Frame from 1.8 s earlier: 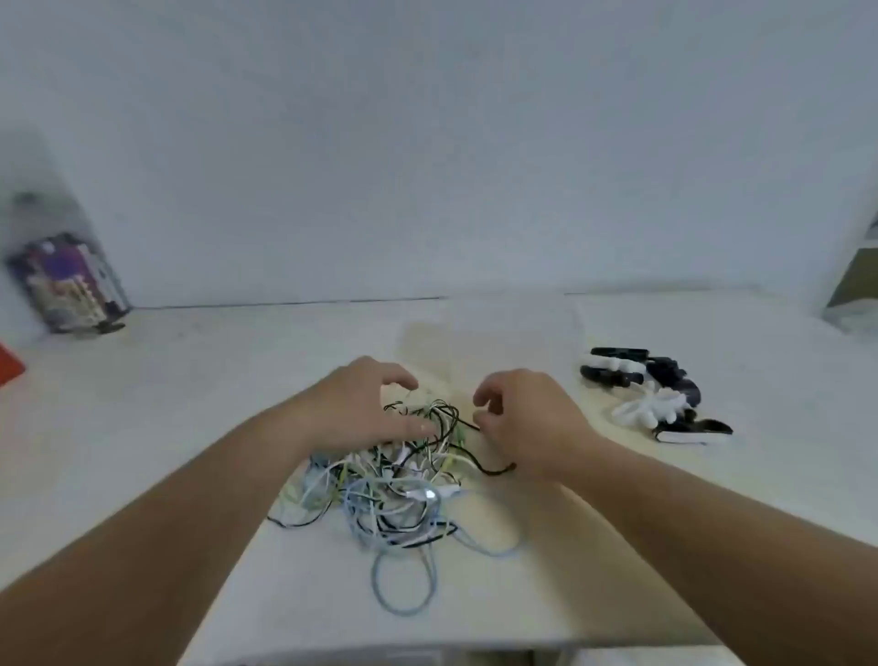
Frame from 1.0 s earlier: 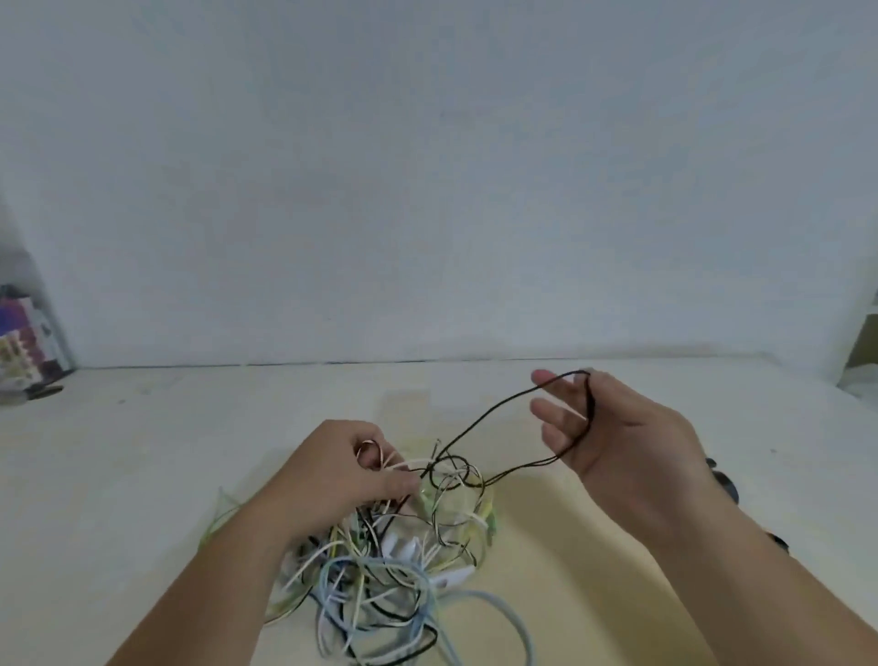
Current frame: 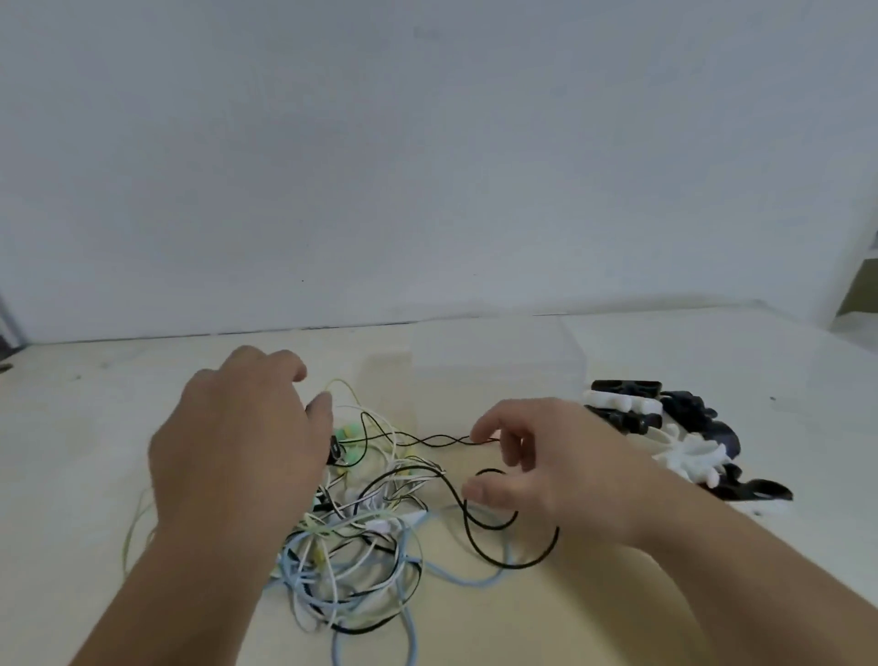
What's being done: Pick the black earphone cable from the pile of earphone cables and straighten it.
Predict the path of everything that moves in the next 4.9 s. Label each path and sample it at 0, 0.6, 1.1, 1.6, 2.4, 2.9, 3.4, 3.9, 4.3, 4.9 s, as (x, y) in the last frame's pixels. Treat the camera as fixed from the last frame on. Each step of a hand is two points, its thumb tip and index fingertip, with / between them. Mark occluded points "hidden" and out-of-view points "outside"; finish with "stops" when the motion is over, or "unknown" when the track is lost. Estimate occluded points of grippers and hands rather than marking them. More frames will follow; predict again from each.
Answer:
black earphone cable: (473, 501) (527, 451) (541, 468) (530, 490) (540, 501) (525, 500) (524, 504) (532, 505) (535, 503) (556, 445)
tangled pile of colored earphone cables: (346, 533) (322, 536) (332, 528) (351, 536) (340, 552) (331, 540) (338, 525) (338, 525) (313, 527) (304, 526)
left hand: (320, 383)/(299, 366) (442, 440)/(436, 456) (406, 422)/(401, 436) (440, 439)/(446, 444) (404, 480)/(427, 446) (399, 453)/(402, 463) (399, 371)/(411, 379) (480, 448)/(460, 425) (398, 427)/(318, 475) (375, 462)/(394, 397)
right hand: (458, 485)/(470, 445) (524, 389)/(522, 400) (669, 291)/(684, 300) (521, 437)/(464, 348) (605, 304)/(563, 305) (745, 260)/(672, 286) (501, 421)/(492, 374) (515, 385)/(512, 406) (506, 441)/(554, 478) (450, 436)/(444, 430)

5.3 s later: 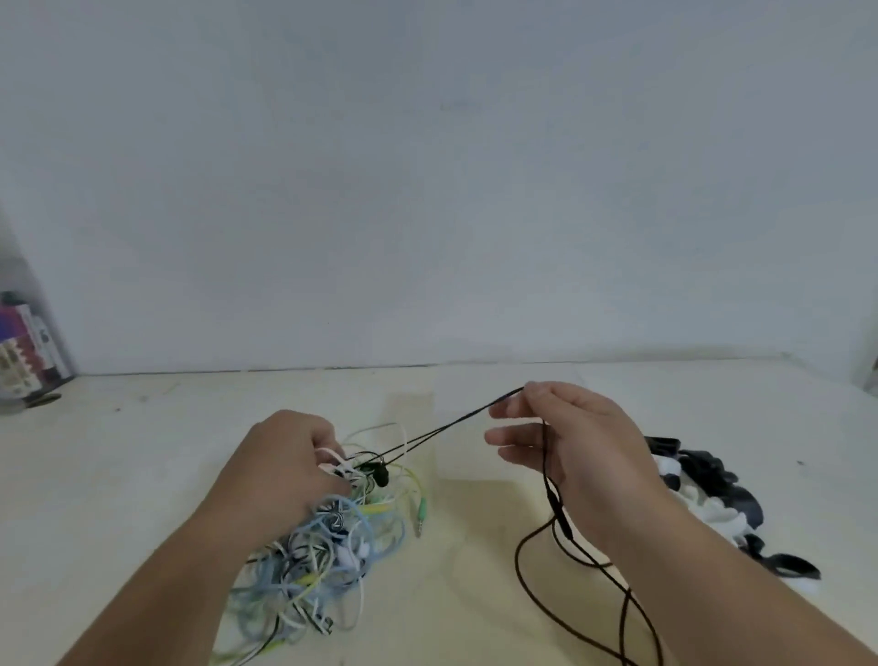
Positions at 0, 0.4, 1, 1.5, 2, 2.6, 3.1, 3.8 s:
black earphone cable: (557, 508) (554, 483) (550, 483) (560, 473) (573, 465) (577, 460) (583, 458) (551, 532)
tangled pile of colored earphone cables: (318, 542) (333, 525) (340, 545) (368, 557) (362, 553) (355, 557) stops
left hand: (347, 491)/(313, 480) (341, 434)/(302, 424) (346, 404)/(354, 396) (425, 445)/(434, 419) (392, 478)/(416, 433) (381, 463)/(409, 448) (407, 440)/(419, 454) (398, 425)/(398, 431)
right hand: (528, 388)/(513, 420) (567, 348)/(574, 389) (566, 349)/(570, 393) (583, 337)/(588, 383) (601, 338)/(602, 373) (611, 335)/(607, 367) (616, 335)/(611, 365) (487, 451)/(530, 443)

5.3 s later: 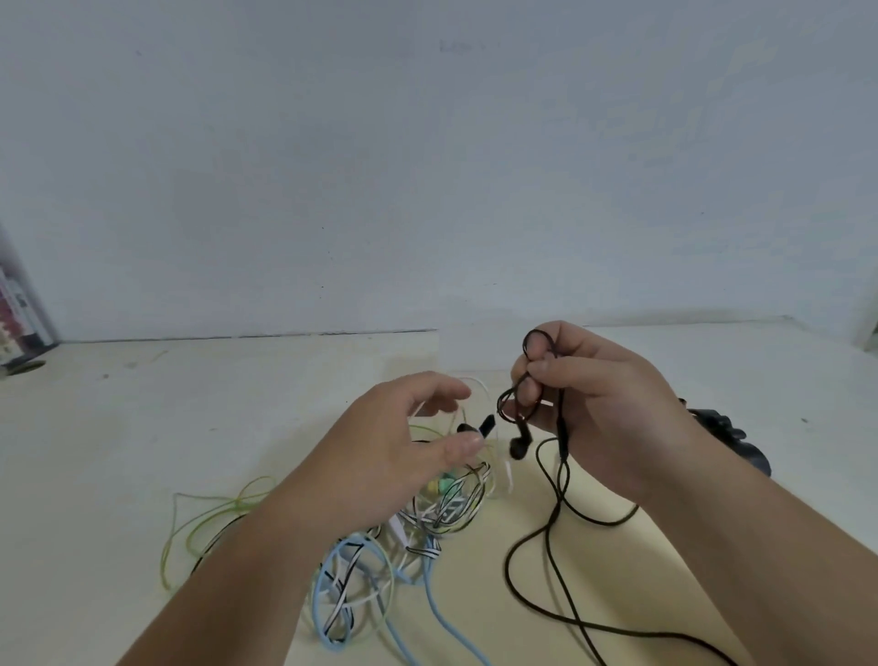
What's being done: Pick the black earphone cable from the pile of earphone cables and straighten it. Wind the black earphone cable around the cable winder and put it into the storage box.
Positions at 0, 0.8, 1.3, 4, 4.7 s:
black earphone cable: (562, 442) (566, 464) (566, 465) (651, 535) (569, 531)
tangled pile of colored earphone cables: (377, 538) (384, 539) (384, 538) (286, 503) (286, 503)
white cable winder: hidden hidden hidden (565, 349) (511, 388)
left hand: (485, 438)/(479, 392) (447, 434)/(438, 437) (454, 442)/(432, 443) (596, 368)/(600, 362) (513, 390)/(500, 359)
right hand: (524, 376)/(529, 363) (537, 385)/(529, 380) (537, 392)/(530, 385) (631, 398)/(616, 419) (541, 383)/(547, 403)

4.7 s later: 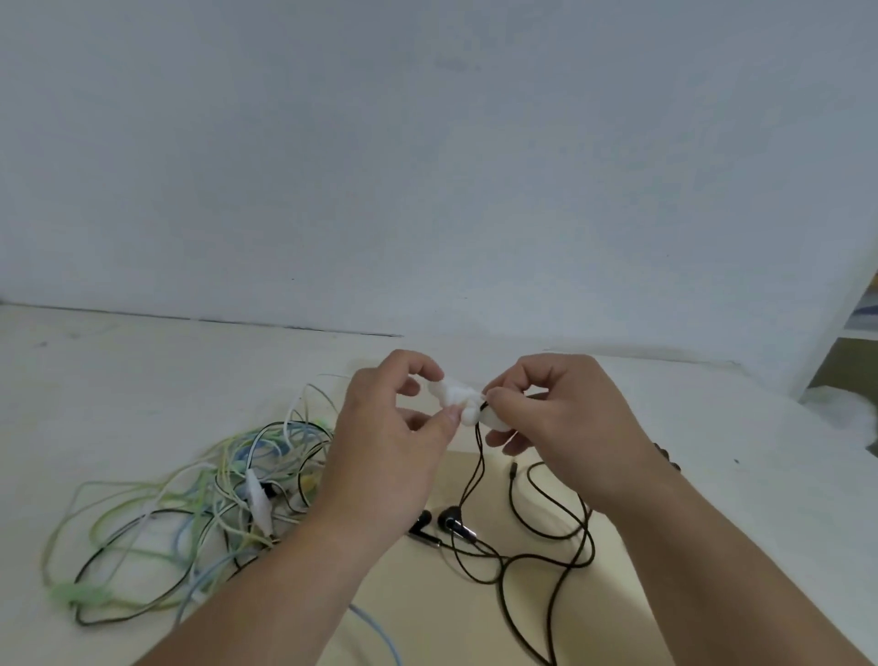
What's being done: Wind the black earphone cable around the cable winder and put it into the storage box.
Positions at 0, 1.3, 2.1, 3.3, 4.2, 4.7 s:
black earphone cable: (501, 549) (574, 516) (559, 528) (544, 530) (554, 513) (548, 531)
white cable winder: (462, 401) (451, 444) (462, 450) (438, 401) (473, 452) (431, 391)
left hand: (464, 403)/(454, 371) (440, 441)/(462, 423) (450, 447)/(479, 418) (423, 402)/(417, 383) (453, 450)/(472, 421) (416, 399)/(414, 374)
right hand: (492, 399)/(495, 419) (675, 333)/(657, 350) (482, 398)/(493, 428) (451, 456)/(456, 501) (497, 375)/(506, 404) (462, 426)/(467, 473)

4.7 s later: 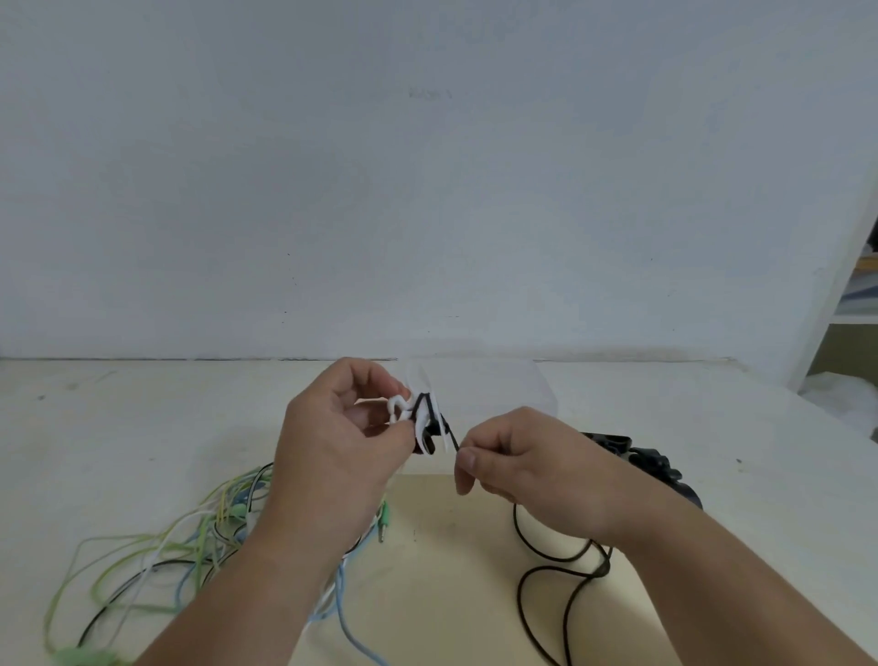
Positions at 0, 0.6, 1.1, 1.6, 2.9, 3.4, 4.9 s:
black earphone cable: (549, 552) (552, 554) (552, 532) (548, 535) (538, 548) (545, 515) (542, 533)
white cable winder: (423, 419) (428, 423) (458, 453) (461, 441) (430, 421) (444, 442) (449, 434)
left hand: (409, 428)/(404, 405) (421, 403)/(419, 395) (445, 439)/(447, 421) (450, 437)/(444, 421) (415, 422)/(404, 402) (437, 432)/(442, 428) (427, 440)/(425, 418)
right hand: (457, 451)/(465, 498) (449, 471)/(476, 519) (485, 422)/(492, 456) (475, 433)/(481, 473) (448, 465)/(432, 500) (482, 425)/(487, 457) (465, 447)/(461, 493)

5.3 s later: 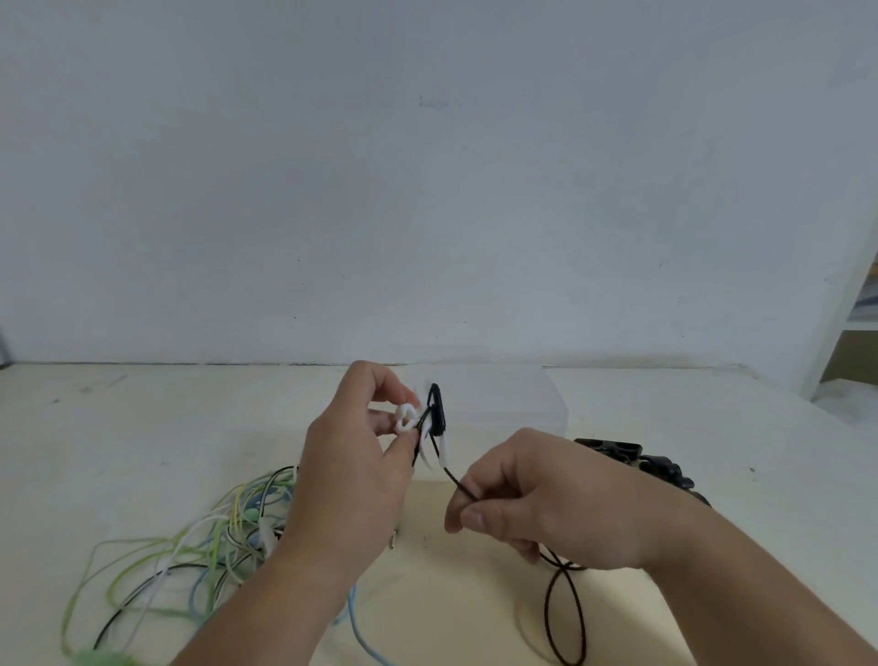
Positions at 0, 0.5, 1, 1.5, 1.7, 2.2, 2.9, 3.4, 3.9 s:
black earphone cable: (473, 492) (473, 500) (528, 505) (531, 469) (519, 485) (475, 502) (508, 491) (484, 510) (504, 513)
white cable winder: (427, 423) (435, 425) (431, 433) (477, 469) (480, 454) (438, 435) (454, 459) (455, 437) (441, 443)
left hand: (412, 419)/(412, 406) (426, 427)/(422, 413) (414, 438)/(418, 417) (463, 460)/(471, 439) (460, 460)/(459, 432) (429, 431)/(429, 422) (416, 461)/(456, 449) (440, 441)/(435, 417) (427, 436)/(444, 429)
right hand: (465, 511)/(458, 535) (463, 504)/(464, 547) (495, 453)/(497, 495) (517, 390)/(514, 413) (490, 430)/(493, 468) (470, 506)/(464, 520) (520, 416)/(514, 428) (463, 468)/(465, 502) (485, 443)/(474, 467)

